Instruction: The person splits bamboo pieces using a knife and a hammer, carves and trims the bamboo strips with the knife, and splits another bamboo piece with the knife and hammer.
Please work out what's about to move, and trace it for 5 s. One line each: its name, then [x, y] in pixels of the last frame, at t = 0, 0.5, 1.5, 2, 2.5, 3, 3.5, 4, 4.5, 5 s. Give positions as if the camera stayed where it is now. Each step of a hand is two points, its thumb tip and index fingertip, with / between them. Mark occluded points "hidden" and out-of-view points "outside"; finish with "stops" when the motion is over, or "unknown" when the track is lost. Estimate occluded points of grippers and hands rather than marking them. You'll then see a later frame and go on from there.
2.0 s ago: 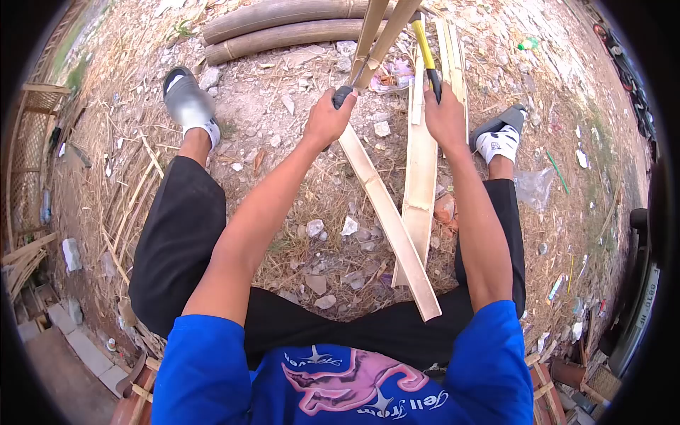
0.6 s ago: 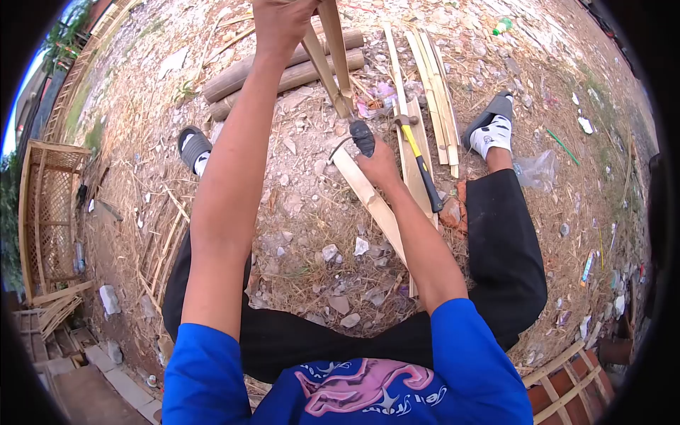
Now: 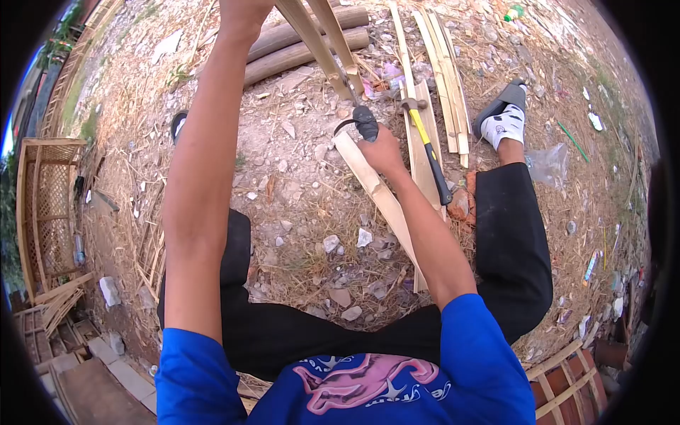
machete with black wrapped handle: [358, 105] [357, 108] [359, 110] [362, 119] [366, 140] stops
split bamboo strips: [324, 37] [315, 39] [305, 44] [288, 25] outside [380, 25] [410, 88] [403, 93] [497, 49] [473, 80]
right hand: [363, 143]/[368, 131] [363, 146]/[369, 134] [381, 152]/[386, 145] [380, 165]/[388, 153] [364, 163]/[405, 126] [379, 184]/[444, 123] [369, 206]/[400, 165] [363, 203]/[378, 167] [460, 97]/[476, 78] [434, 168]/[452, 152]

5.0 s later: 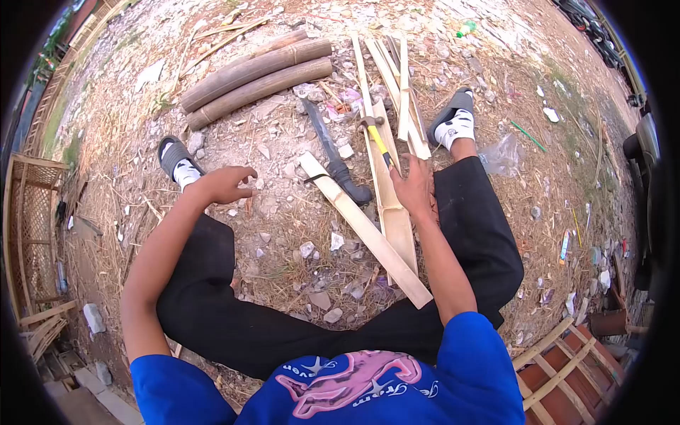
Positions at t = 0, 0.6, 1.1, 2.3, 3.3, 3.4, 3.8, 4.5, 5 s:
wide bamboo slat: [364, 228] [361, 221] [359, 223] [322, 225] [308, 107] [314, 102] [320, 96] [288, 99] [250, 104]
left hand: [253, 196]/[254, 177] [251, 204]/[254, 187] [265, 207]/[268, 190] [325, 297]/[373, 250] [175, 218]/[170, 224] [157, 197]/[155, 205] [171, 163]/[167, 170] [263, 41]/outside [210, 51]/[233, 39]
right hand: [391, 170]/[406, 155] [343, 217]/[353, 193] [351, 235]/[359, 209] [325, 200]/[314, 197] [281, 119]/[300, 83] [287, 108]/[307, 74] [296, 102]/[314, 73] [240, 74]/[278, 57] [335, 185]/[349, 164]

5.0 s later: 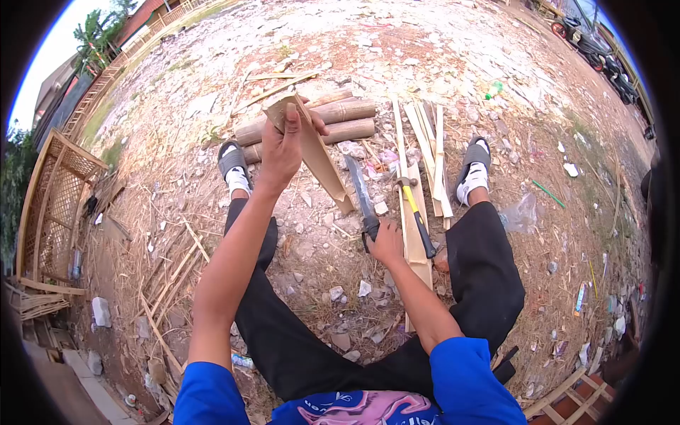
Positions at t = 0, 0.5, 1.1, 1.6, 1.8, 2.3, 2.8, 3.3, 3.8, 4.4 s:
machete with black wrapped handle: [364, 204] [376, 193] [328, 104] [325, 106] [323, 116] [327, 108] [351, 120] [378, 121] [389, 144] [366, 136]
wide bamboo slat: [316, 157] [305, 153] [323, 149] [324, 152] [325, 155] [322, 137] [331, 142] [353, 143] [351, 145] [346, 145]
left hand: [291, 108]/[306, 99] [321, 115]/[317, 123] [336, 120]/[339, 127] [335, 124]/[339, 131] [338, 129]/[340, 137] [357, 121]/[349, 124] [356, 122]/[348, 133] [381, 124]/[373, 129] [379, 125]/[371, 133] [370, 133]/[362, 146]
right hand: [369, 237]/[383, 219] [375, 219]/[379, 217] [343, 215]/[354, 185] [338, 217]/[350, 190] [333, 221]/[348, 194] [335, 227]/[348, 196] [345, 195]/[352, 175] [367, 199]/[372, 178] [375, 206]/[382, 184] [361, 217]/[369, 197]

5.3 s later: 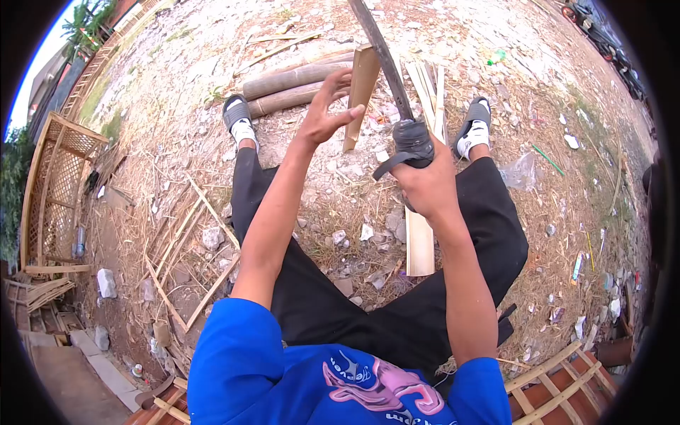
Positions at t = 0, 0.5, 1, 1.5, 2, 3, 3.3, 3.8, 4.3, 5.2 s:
machete with black wrapped handle: [395, 85] [383, 81] [369, 77] [355, 74] [360, 79] [369, 79] [348, 78] [357, 77] [373, 63] [357, 28]
wide bamboo slat: [360, 96] [363, 91] [366, 87] [370, 82] [366, 80] [376, 86] [361, 90] [366, 91] [370, 81] [352, 74]

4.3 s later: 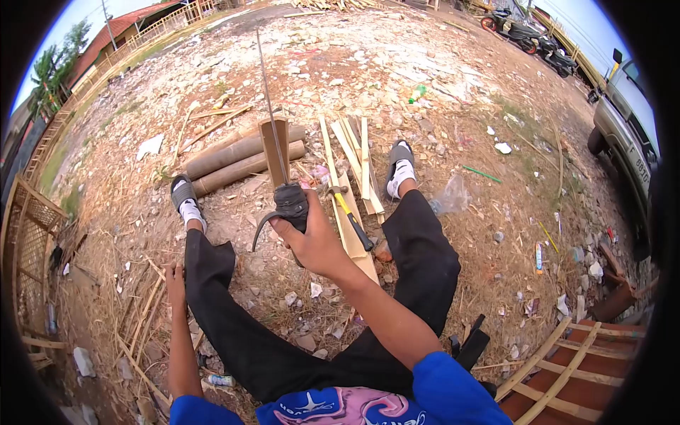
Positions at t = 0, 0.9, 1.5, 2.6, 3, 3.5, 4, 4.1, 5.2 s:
machete with black wrapped handle: [277, 143] [264, 112] [252, 108] [287, 102] [279, 100] [265, 80] [262, 74] [262, 74] [256, 95]
wide bamboo slat: [277, 159] [265, 154] [257, 156] [268, 164] [264, 161] [244, 152] [240, 148] [239, 147] [246, 117]
left hand: [182, 266]/[182, 268] [250, 360]/[238, 348] [247, 361]/[236, 349] [238, 371]/[228, 359] [227, 373]/[218, 361] [205, 367]/[198, 356] [196, 364]/[192, 354] [197, 365]/[192, 355] [165, 282]/[158, 269]
right hand: [272, 221]/[289, 199] [267, 170]/[286, 155] [263, 163]/[272, 149] [291, 150]/[297, 155] [282, 149]/[293, 152] [280, 122]/[282, 126] [280, 112]/[283, 115] [277, 115]/[282, 116] [265, 132]/[268, 126]

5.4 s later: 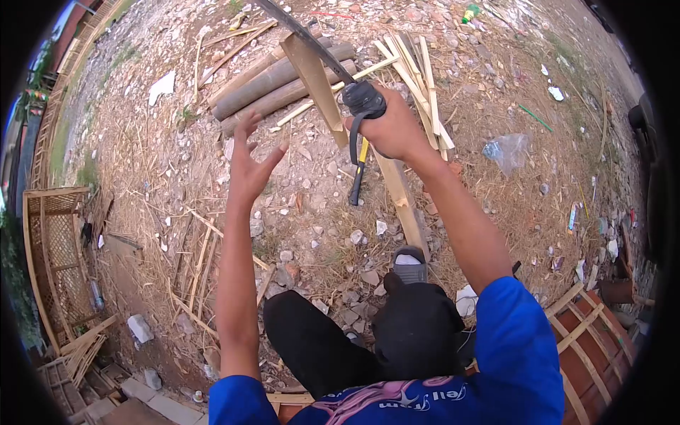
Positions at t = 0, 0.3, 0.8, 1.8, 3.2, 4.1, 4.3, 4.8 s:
machete with black wrapped handle: [329, 61] [308, 66] [276, 133] [299, 250] [276, 247] [286, 250] [305, 237] [278, 257]
wide bamboo slat: [318, 90] [308, 103] [280, 130] [329, 209] [294, 231] [297, 231] [309, 217] [283, 240]
left hand: [284, 150]/[253, 118] [321, 91]/[301, 76] [291, 120]/[285, 115] [251, 186]/[243, 182] [318, 232]/[311, 230] [307, 231]/[306, 229] [321, 229]/[319, 226] [299, 241]/[289, 228]
right hand: [349, 121]/[351, 106] [346, 149]/[352, 131] [331, 208]/[339, 187] [346, 293]/[344, 272] [320, 327]/[328, 317] [327, 337]/[339, 323] [335, 327]/[346, 316] [320, 335]/[331, 324]

